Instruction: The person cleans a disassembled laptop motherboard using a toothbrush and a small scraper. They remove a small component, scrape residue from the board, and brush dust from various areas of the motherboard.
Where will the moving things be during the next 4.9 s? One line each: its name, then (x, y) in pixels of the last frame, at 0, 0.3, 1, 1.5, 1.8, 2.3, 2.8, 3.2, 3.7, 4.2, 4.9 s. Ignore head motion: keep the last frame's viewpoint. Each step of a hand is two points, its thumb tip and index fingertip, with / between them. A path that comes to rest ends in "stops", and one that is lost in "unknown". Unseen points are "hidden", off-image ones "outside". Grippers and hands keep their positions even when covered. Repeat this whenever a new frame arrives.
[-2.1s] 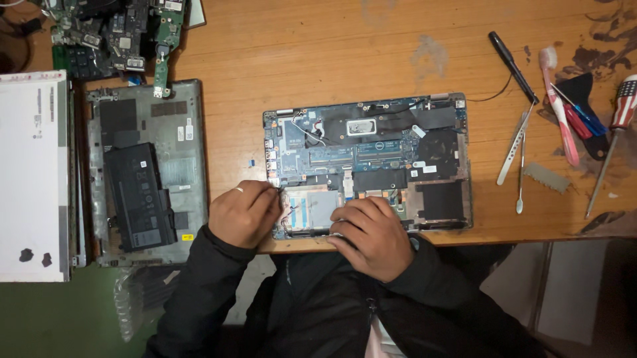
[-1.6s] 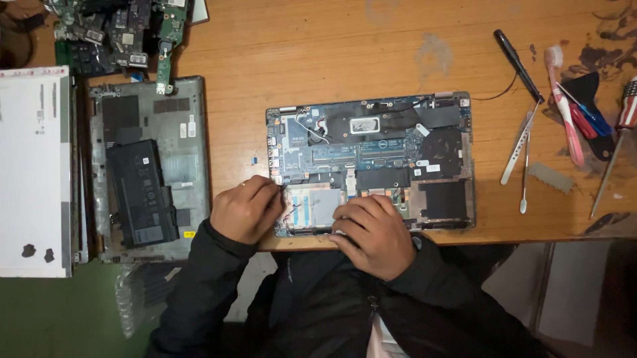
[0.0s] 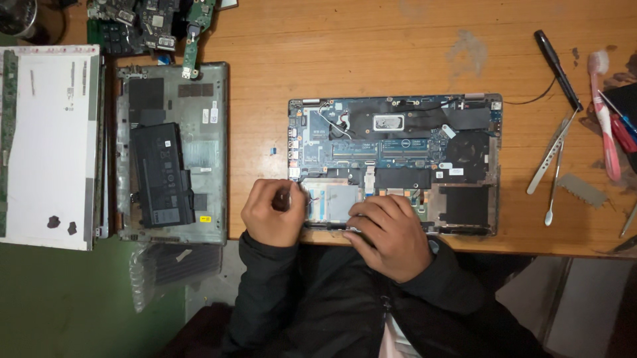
left hand: (295, 186)/(291, 185) (294, 186)/(291, 186) (295, 192)/(290, 188) (293, 196)/(290, 189) (297, 191)/(290, 181) (297, 195)/(291, 188) (297, 198)/(293, 188) (296, 196)/(294, 188) (300, 196)/(294, 186) (302, 199)/(294, 189) (315, 129)/(314, 101)
right hand: (347, 236)/(353, 224) (347, 235)/(353, 224) (348, 236)/(354, 223) (349, 236)/(355, 223) (348, 236)/(354, 223) (348, 237)/(355, 224) (349, 238)/(355, 226) (348, 237)/(356, 224) (348, 238)/(356, 226) (349, 237)/(357, 225) (429, 167)/(431, 148)

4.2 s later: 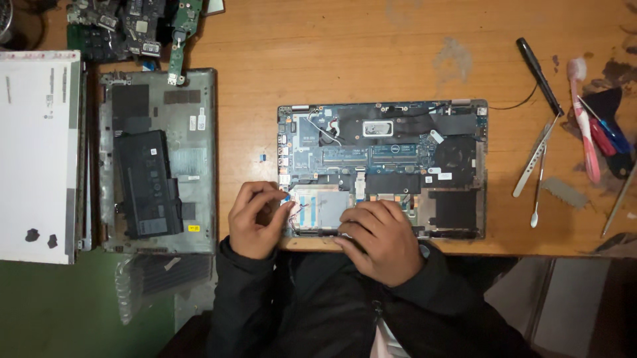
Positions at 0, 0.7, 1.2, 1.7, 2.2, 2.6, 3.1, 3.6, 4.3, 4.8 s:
white and black antenna wires: (321, 130) (321, 130) (307, 61) (307, 52) (318, 44) (320, 41) stops
black display cable: (411, 111) (411, 111) (411, 111) (411, 111) (418, 105) (410, 100) (469, 60) (449, 72) (422, 88) (422, 88)
left hand: (290, 204)/(282, 194) (301, 135)/(300, 107) (309, 80)/(307, 88) (309, 72)/(305, 75) (315, 65)/(306, 59) (315, 64)/(306, 59) (316, 60)/(307, 56) stops
right hand: (338, 242)/(345, 230) (413, 171)/(415, 152) (490, 64)/(492, 73) (486, 84)/(488, 78) (415, 117)/(422, 106) (413, 103)/(416, 99) (480, 44)/(479, 30) (483, 66)/(492, 37) (513, 82)/(508, 77) (509, 104)/(504, 96)

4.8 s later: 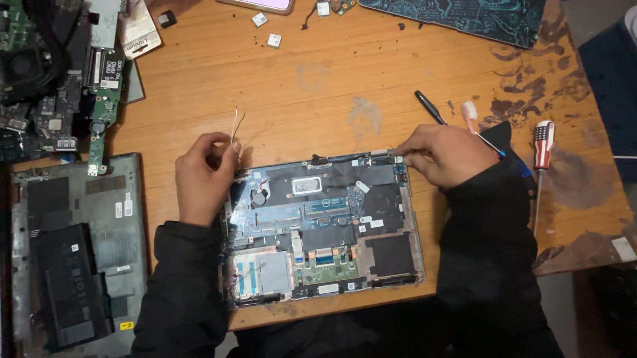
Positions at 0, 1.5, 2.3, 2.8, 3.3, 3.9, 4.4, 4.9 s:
white and black antenna wires: (235, 131) (242, 172) stops
left hand: (236, 145)/(228, 142) (124, 137)/(113, 132) (140, 138)/(131, 135) (165, 142)/(157, 138) (175, 140)/(164, 132) (325, 199)/(318, 194) (397, 177)/(391, 167) (393, 173)/(396, 167)
right hand: (410, 162)/(406, 155) (394, 186)/(394, 146) (400, 183)/(399, 150) (402, 186)/(399, 149) (398, 181)/(393, 145) (408, 168)/(412, 164) (413, 163)/(416, 161) (413, 163)/(416, 157)

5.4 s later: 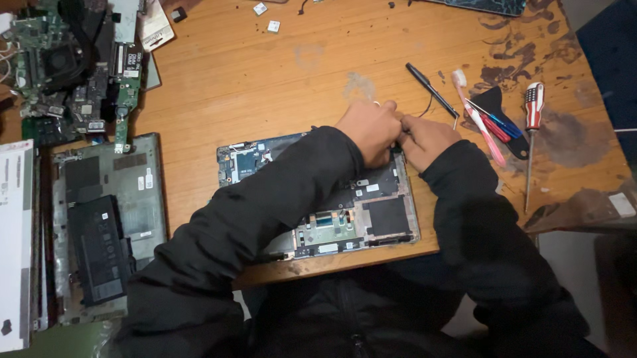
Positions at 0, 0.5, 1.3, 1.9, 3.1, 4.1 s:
blue laptop motherboard: (271, 159) (271, 159) (271, 159) (271, 159) (262, 179) (278, 176)
left hand: (379, 147)/(383, 139) (379, 149)/(384, 133) (383, 147)/(381, 127) (154, 230)/(146, 222) (226, 238)/(209, 213) (212, 219)/(205, 219)
right hand: (400, 133)/(400, 126) (399, 162)/(404, 145) (402, 146)/(400, 142) (389, 128)/(400, 128) (247, 220)/(240, 209) (334, 215)/(332, 192)

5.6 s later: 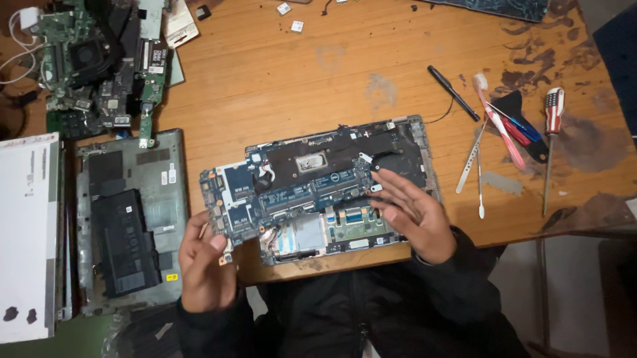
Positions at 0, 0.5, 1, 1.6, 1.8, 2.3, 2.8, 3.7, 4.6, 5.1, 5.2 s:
blue laptop motherboard: (309, 179) (364, 165) (347, 137) (333, 142) (331, 146) (326, 146) (335, 140) (298, 108) (301, 108) (311, 118) (314, 115)
pink toothbrush: (497, 121) (497, 121) (497, 121) (497, 121) (497, 121) (497, 121) (497, 121) (497, 121) (491, 110) (543, 114) (475, 148)
left hand: (219, 239)/(216, 214) (254, 206)/(244, 158) (254, 141)/(252, 114) (267, 154)/(259, 124) (281, 158)/(255, 129) (281, 150)/(248, 145) (251, 151)/(259, 129) (224, 157)/(233, 138) (231, 157)/(239, 132) (244, 159)/(254, 136) (248, 159)/(256, 134)
right hand: (389, 210)/(386, 173) (425, 182)/(415, 159) (422, 137)/(412, 112) (410, 143)/(394, 128) (405, 147)/(392, 132) (398, 147)/(388, 137) (416, 132)/(401, 120) (485, 164)/(495, 166) (498, 141)/(504, 149) (518, 157)/(524, 155) (481, 176)/(484, 168)

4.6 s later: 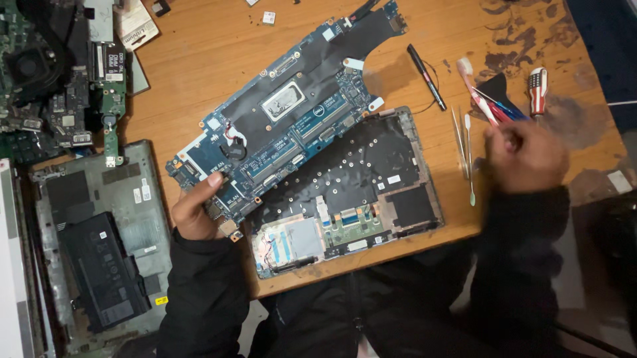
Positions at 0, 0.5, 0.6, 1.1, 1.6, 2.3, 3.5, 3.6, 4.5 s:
blue laptop motherboard: (287, 118) (300, 128) (303, 125) (304, 123) (304, 125) (306, 129) (300, 127) (298, 126) (297, 120)
pink toothbrush: (483, 102) (537, 106) (471, 144) (384, 183) (372, 193) (392, 171) (383, 173) (387, 172) (341, 195)
left hand: (214, 178)/(219, 147) (228, 178)/(236, 151) (232, 178)/(239, 149) (239, 182)/(244, 152) (238, 182)/(245, 149) (244, 195)/(248, 162) (239, 192)/(244, 158) stops
right hand: (490, 134)/(497, 141) (513, 150)/(518, 147) (478, 173)/(480, 164) (394, 205)/(387, 188) (393, 206)/(387, 190) (402, 196)/(390, 177) (394, 203)/(382, 185) (397, 201)/(383, 183) (352, 220)/(338, 203)

